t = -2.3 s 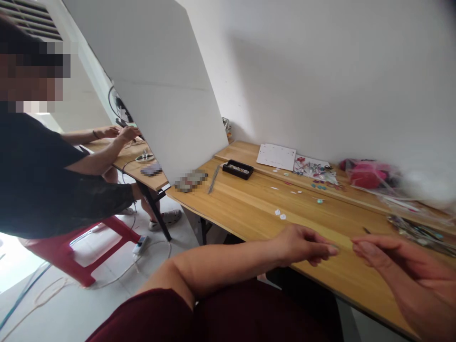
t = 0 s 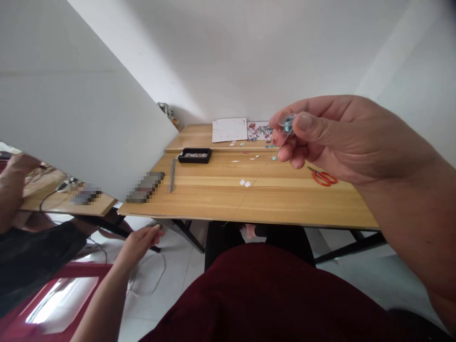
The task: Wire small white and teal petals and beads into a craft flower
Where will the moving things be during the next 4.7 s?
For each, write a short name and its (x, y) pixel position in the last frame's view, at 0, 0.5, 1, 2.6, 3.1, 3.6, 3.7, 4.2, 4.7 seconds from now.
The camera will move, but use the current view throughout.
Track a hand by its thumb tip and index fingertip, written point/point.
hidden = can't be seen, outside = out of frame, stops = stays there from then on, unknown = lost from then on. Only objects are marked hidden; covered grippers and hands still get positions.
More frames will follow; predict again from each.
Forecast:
small bobbin of teal thread: (287, 125) (274, 134) (262, 161) (279, 152) (278, 147) (278, 142) (278, 143) (284, 164) (285, 170)
left hand: (163, 225)/(162, 234) (171, 186)/(181, 186) (233, 152)/(243, 159) (162, 179)/(180, 189) (184, 154)/(200, 166) (240, 128)/(260, 148) (257, 134)/(272, 157) (232, 182)/(228, 186) (213, 183)/(208, 188)
right hand: (285, 116)/(273, 128) (275, 124)/(261, 135) (257, 159)/(250, 162) (277, 151)/(270, 150) unknown

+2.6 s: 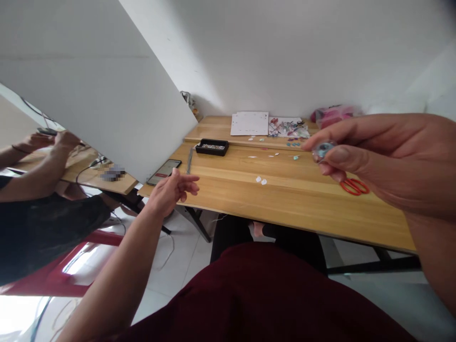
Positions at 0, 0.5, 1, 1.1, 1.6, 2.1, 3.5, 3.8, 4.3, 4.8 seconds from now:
small bobbin of teal thread: (324, 150) (327, 143) (331, 135) (322, 138) (311, 165) (307, 173) stops
left hand: (181, 167)/(196, 180) (205, 144)/(219, 159) (271, 120)/(289, 145) (290, 128)/(303, 156) (249, 178)/(243, 182) (228, 177)/(223, 181) (279, 172)/(272, 178) (269, 174)/(264, 178) (269, 179)/(267, 183) (269, 168)/(269, 173)

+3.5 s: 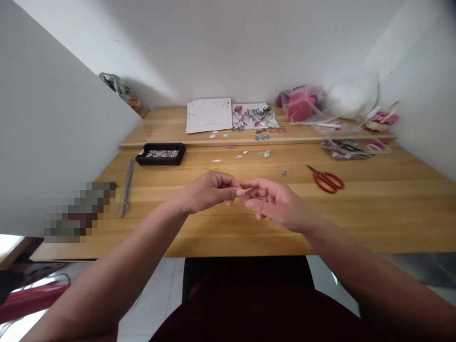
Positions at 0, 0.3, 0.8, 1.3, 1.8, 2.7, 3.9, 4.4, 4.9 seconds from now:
left hand: (247, 194)/(239, 201) (235, 192)/(231, 197) (237, 197)/(236, 202) (235, 183)/(236, 189) (236, 166)/(233, 173) (196, 161)/(200, 160) (190, 162)/(195, 161) (197, 166)/(196, 165) (206, 164)/(205, 165)
right hand: (245, 204)/(239, 190) (258, 193)/(262, 200) (256, 197)/(257, 169) (231, 189)/(231, 169) (242, 172)/(241, 173) (243, 171)/(246, 177) stops

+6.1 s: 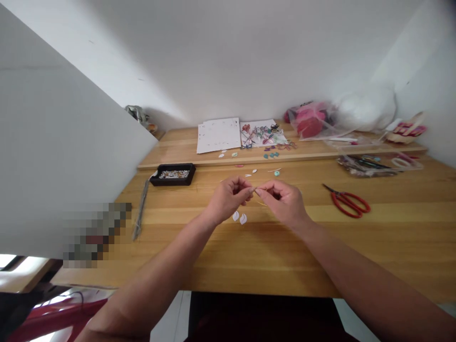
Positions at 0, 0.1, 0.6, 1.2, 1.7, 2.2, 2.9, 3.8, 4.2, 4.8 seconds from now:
thin gold wire: (254, 189) (257, 188) (258, 191) (258, 197) (260, 202) (255, 195) (258, 192) (256, 193) (257, 200) (255, 193)
left hand: (255, 189)/(250, 191) (257, 191)/(254, 189) (257, 194)/(258, 198) (255, 198)/(255, 203) (255, 202)/(251, 207) (256, 198)/(251, 203) (252, 198)/(246, 200) (256, 195)/(253, 198) (255, 202)/(251, 203) (251, 195)/(246, 198)
right hand: (257, 190)/(258, 195) (260, 190)/(262, 196) (260, 188)/(262, 193) (258, 194)/(261, 199) (264, 189)/(271, 193) (256, 188)/(259, 192) (265, 185)/(273, 189) (257, 189)/(265, 197) (256, 191)/(266, 197) (258, 185)/(257, 188)

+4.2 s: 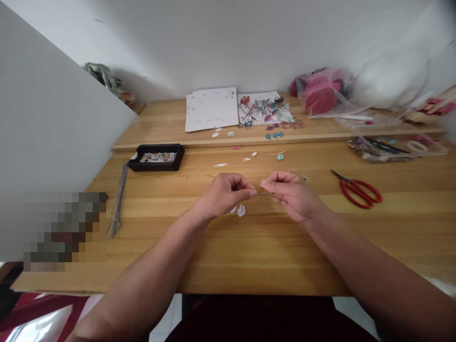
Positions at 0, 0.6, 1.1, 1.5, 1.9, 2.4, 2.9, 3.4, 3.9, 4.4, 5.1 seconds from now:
thin gold wire: (260, 192) (258, 183) (260, 187) (262, 182) (262, 180) (257, 189) stops
left hand: (257, 194)/(251, 194) (253, 186)/(246, 189) (255, 193)/(250, 194) (255, 192)/(249, 192) (257, 191)/(253, 188) (256, 191)/(253, 191) (254, 192)/(250, 192) (254, 192)/(251, 192) (257, 189)/(252, 188) stops
right hand: (260, 182)/(271, 188) (262, 174)/(259, 177) (263, 178)/(272, 184) (268, 173)/(277, 178) (270, 169)/(279, 176) (255, 183)/(262, 189) (260, 178)/(268, 185) (257, 182)/(262, 186) (262, 178)/(269, 184) (255, 183)/(260, 190) (255, 182)/(260, 190)

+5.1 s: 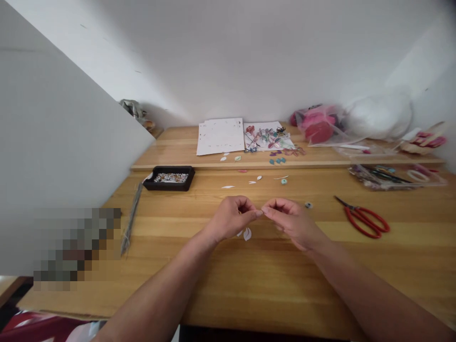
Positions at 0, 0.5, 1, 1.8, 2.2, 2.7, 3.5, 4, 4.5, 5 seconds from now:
left hand: (263, 212)/(253, 216) (263, 212)/(252, 218) (258, 211)/(248, 218) (258, 207)/(252, 210) (256, 210)/(249, 212) (256, 201)/(257, 203) (251, 198)/(254, 198) (245, 183)/(243, 205) (246, 186)/(247, 202) (248, 189)/(251, 197)
right hand: (260, 207)/(265, 214) (265, 203)/(272, 212) (269, 201)/(275, 209) (272, 198)/(281, 203) (276, 197)/(284, 199) (271, 203)/(279, 205) (271, 198)/(278, 203) stops

